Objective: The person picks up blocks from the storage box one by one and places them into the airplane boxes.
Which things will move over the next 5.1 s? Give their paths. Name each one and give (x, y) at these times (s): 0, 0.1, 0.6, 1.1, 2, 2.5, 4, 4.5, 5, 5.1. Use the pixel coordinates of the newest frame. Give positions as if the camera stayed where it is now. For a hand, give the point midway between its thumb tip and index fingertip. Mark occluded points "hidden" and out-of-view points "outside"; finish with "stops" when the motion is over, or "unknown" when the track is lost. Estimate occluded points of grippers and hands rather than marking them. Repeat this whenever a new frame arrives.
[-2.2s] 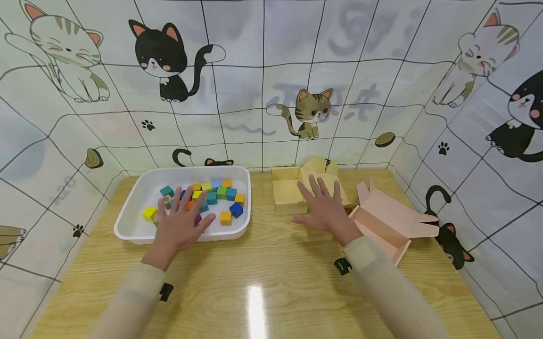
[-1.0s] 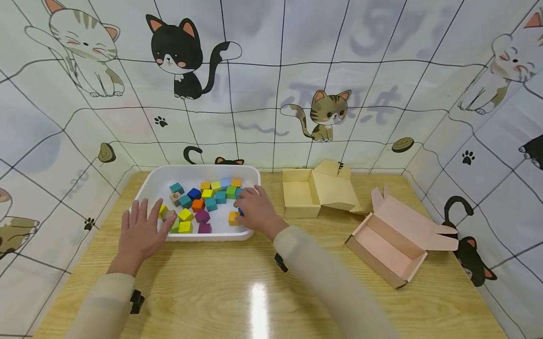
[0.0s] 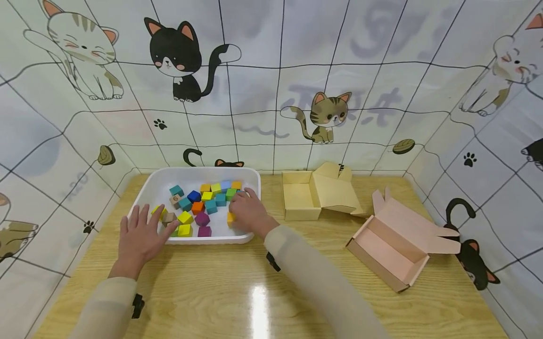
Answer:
orange block: (231, 218) (231, 214) (259, 189) (287, 179) (290, 185) (286, 184) hidden (287, 188) stops
right hand: (235, 218) (236, 214) (262, 191) (290, 182) (292, 187) (289, 183) (260, 190) (246, 208) stops

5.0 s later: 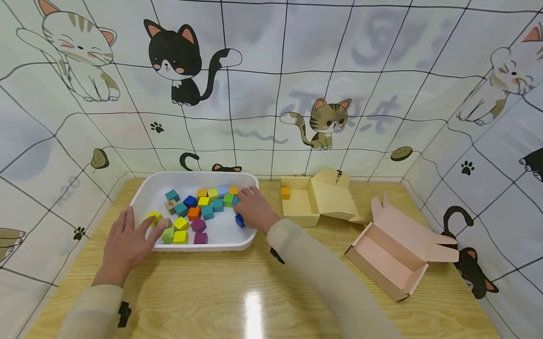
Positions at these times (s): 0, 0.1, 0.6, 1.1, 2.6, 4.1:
dark blue block: (240, 220) (240, 220) (236, 215) (244, 199) (292, 191) (284, 204)
right hand: (243, 216) (244, 217) (241, 213) (249, 198) (302, 191) (307, 197)

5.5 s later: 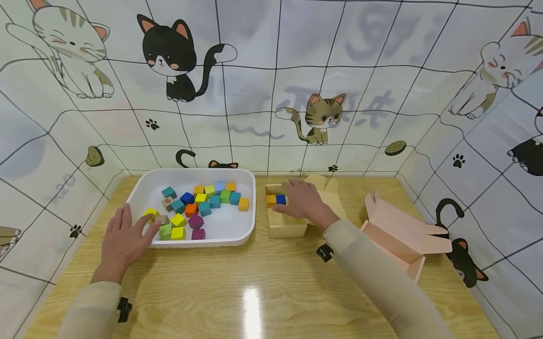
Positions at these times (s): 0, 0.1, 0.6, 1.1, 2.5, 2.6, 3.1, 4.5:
orange block: (243, 204) (243, 204) (243, 204) (241, 204) (247, 190) (251, 187) (283, 185) (289, 201)
right hand: (280, 197) (271, 195) (246, 202) (245, 204) (254, 191) (258, 189) (288, 188) (293, 199)

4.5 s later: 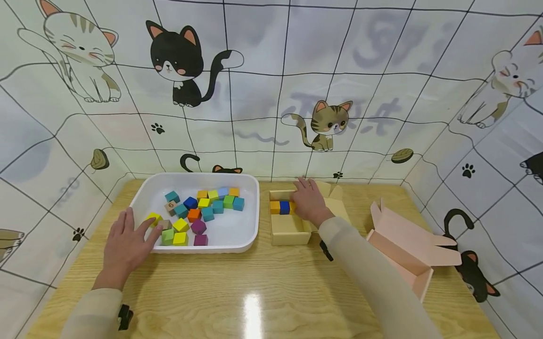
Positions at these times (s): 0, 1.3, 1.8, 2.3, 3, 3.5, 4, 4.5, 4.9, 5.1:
teal block: (238, 203) (238, 203) (238, 203) (238, 203) (240, 208) (242, 205) (258, 195) (281, 195) (282, 207) (280, 211)
right hand: (298, 205) (272, 195) (253, 201) (247, 208) (247, 208) (248, 206) (262, 195) (285, 197) (285, 209) (283, 212)

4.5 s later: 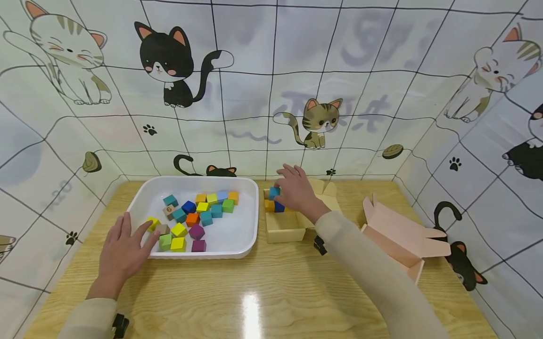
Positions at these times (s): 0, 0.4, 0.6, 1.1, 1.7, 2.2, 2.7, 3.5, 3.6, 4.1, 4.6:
teal block: (274, 193) (276, 204) (274, 208) (271, 212) stops
right hand: (278, 195) (279, 206) (277, 210) (275, 213) (276, 215) (274, 208) (270, 194) (233, 207) stops

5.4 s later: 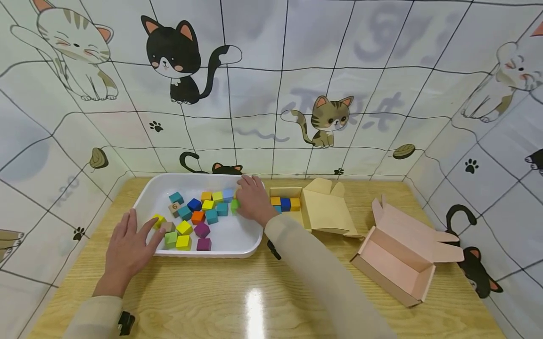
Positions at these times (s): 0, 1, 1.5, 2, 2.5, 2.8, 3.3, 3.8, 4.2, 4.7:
green block: (235, 204) (273, 192) (290, 199) (289, 210) (288, 210) (287, 210) (286, 212) (286, 212) (285, 213) hidden
right hand: (242, 205) (277, 195) (295, 200) (294, 210) (292, 211) (291, 211) (290, 212) (290, 212) (285, 204) (260, 200)

